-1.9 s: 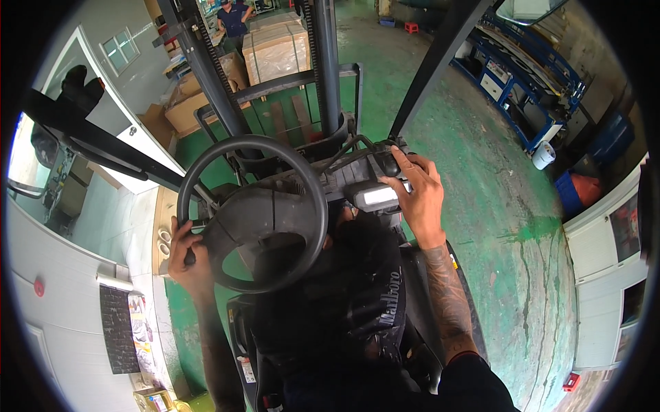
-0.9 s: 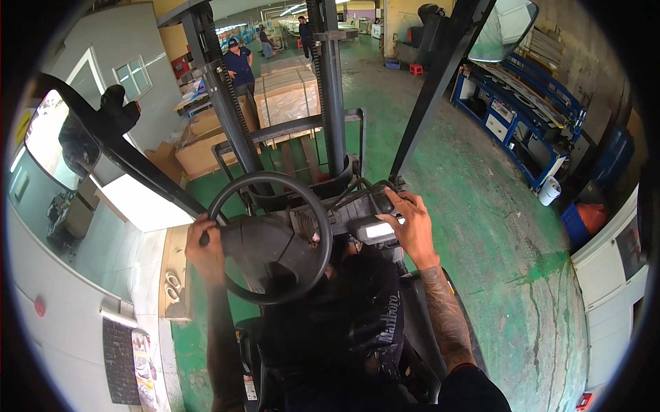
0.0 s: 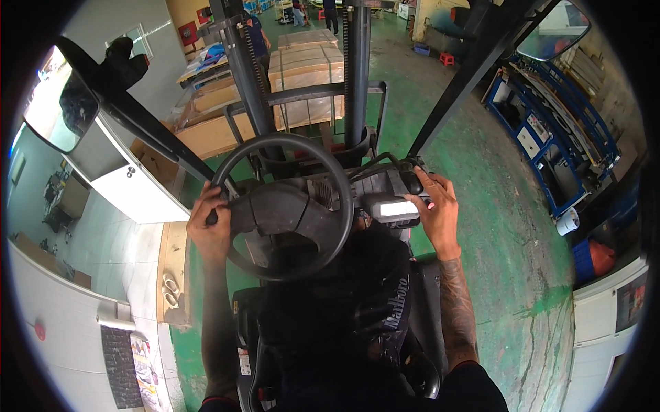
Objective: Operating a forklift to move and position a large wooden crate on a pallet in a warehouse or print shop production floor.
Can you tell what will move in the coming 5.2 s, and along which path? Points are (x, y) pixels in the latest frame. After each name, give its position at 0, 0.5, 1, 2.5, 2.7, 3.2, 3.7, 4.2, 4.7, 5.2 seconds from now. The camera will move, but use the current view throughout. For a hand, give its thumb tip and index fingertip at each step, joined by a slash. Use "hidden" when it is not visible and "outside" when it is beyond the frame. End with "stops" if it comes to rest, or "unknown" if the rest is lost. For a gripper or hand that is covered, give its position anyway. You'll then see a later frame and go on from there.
black steering wheel: (282, 207) (283, 173) (284, 134) (288, 149) (282, 153) (283, 165) (287, 172) (283, 176) (276, 184) (289, 156)
black-knobbed lift lever: (411, 182) (395, 146) (380, 109) (397, 143) (393, 145) (399, 157) (405, 162) (404, 166) (396, 174) (403, 147)
left hand: (218, 206)/(223, 202) (228, 165)/(232, 162) (238, 126)/(240, 123) (238, 154)/(241, 147) (233, 157)/(236, 151) (229, 169)/(234, 163) (232, 177)/(235, 171) (228, 177)/(230, 172) (225, 181)/(227, 178) (238, 153)/(241, 150)
right hand: (407, 199)/(418, 168) (394, 162)/(404, 138) (381, 123)/(390, 103) (397, 155)/(402, 136) (392, 157)/(397, 137) (398, 168)/(403, 148) (404, 175)/(410, 154) (403, 177)/(409, 156) (395, 185)/(401, 165) (402, 159)/(408, 137)

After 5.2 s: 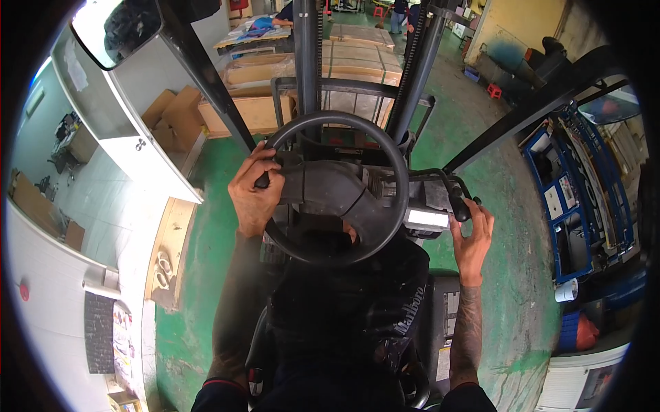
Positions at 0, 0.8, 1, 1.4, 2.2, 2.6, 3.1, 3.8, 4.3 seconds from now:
black steering wheel: (334, 188) (335, 124) (335, 115) (337, 111) (338, 92) (341, 88) (338, 94) stops
black-knobbed lift lever: (459, 208) (441, 147) (437, 137) (436, 134) (428, 111) stops
black-knobbed tilt lever: (476, 203) (476, 203) (476, 203) (476, 203) (476, 203) (476, 203) (451, 144) stops
left hand: (272, 169)/(275, 167) (285, 110)/(289, 106) (286, 106)/(291, 102) (289, 101)/(293, 98) (294, 88)/(298, 84) (303, 101)/(307, 96) (312, 117)/(315, 114) stops
right hand: (453, 220)/(468, 201) (434, 157)/(447, 140) (432, 148)/(443, 131) (430, 144)/(442, 127) (422, 120)/(432, 105) (427, 119)/(438, 103) (429, 130)/(438, 112) (428, 120)/(436, 103) (425, 118)/(435, 107)

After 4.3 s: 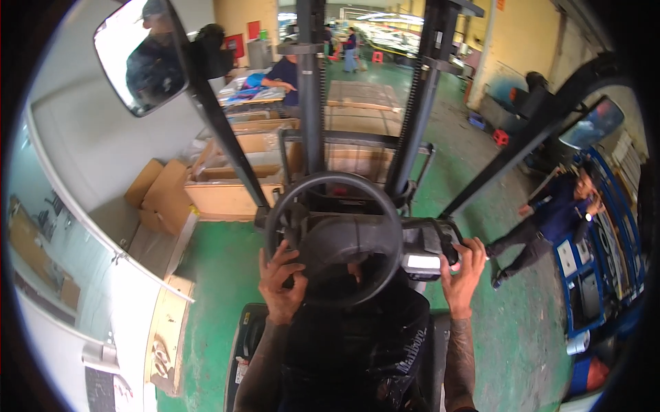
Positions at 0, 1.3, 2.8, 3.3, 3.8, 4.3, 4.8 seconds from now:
right hand: (445, 259)/(459, 247) (445, 270)/(456, 261) (446, 264)/(462, 243) (445, 263)/(461, 242) (444, 264)/(460, 244) (444, 265)/(461, 243) (445, 259)/(460, 236)

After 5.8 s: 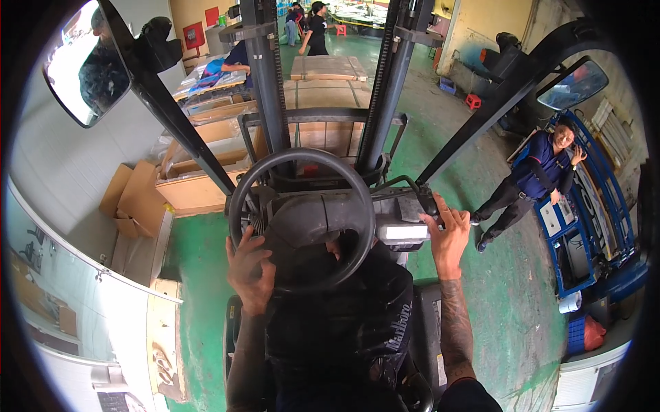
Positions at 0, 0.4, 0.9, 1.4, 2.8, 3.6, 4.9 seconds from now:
black-knobbed lift lever: (428, 204) (428, 201) (429, 223) (429, 223) (420, 211) (422, 217) (424, 206)
black-knobbed tilt lever: hidden hidden (450, 223) (450, 223) (444, 209) stops
left hand: (263, 262)/(268, 256) (262, 263)/(268, 257) (259, 260)/(265, 256) (245, 245)/(251, 243) (311, 269)/(317, 263) (377, 207)/(378, 208) (378, 236)/(382, 237)
right hand: (422, 218)/(437, 194) (420, 216)/(436, 193) (434, 246)/(457, 235) (256, 226)/(246, 204) (411, 216)/(425, 200) (412, 222)/(425, 204) (415, 219)/(435, 197)

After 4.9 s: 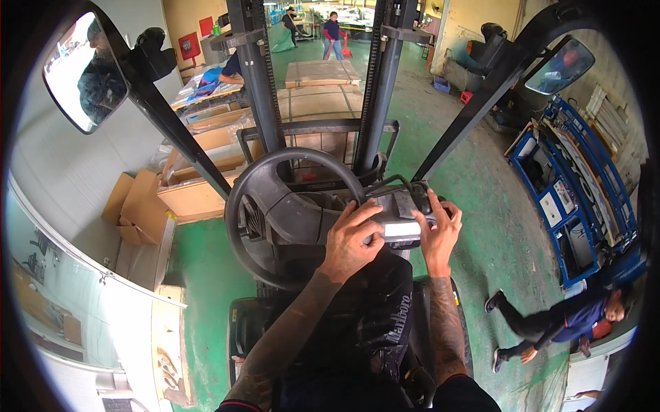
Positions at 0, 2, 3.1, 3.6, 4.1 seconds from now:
black steering wheel: (297, 218) outside (280, 399) (283, 393) (284, 384)
black-knobbed lift lever: (421, 201) hidden (427, 389) (426, 383) (433, 393)
black-knobbed tilt lever: (441, 204) hidden (458, 358) (458, 355) (461, 363)
left hand: (375, 232)/(379, 232) outside (210, 382)/(211, 381) (215, 370)/(217, 367) (210, 384)/(213, 381)

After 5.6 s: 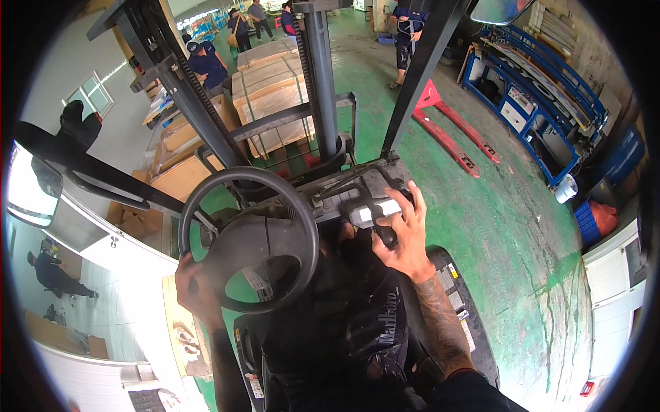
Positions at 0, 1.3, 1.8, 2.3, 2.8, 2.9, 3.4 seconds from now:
black-knobbed lift lever: (386, 235) (372, 202) (375, 198) (375, 197) (373, 194) (372, 193) (370, 181)
right hand: (378, 236)/(383, 222) (367, 220)/(379, 185) (369, 215)/(383, 182) (370, 213)/(384, 180) (370, 211)/(382, 178) (369, 209)/(380, 176) (367, 198)/(380, 166)

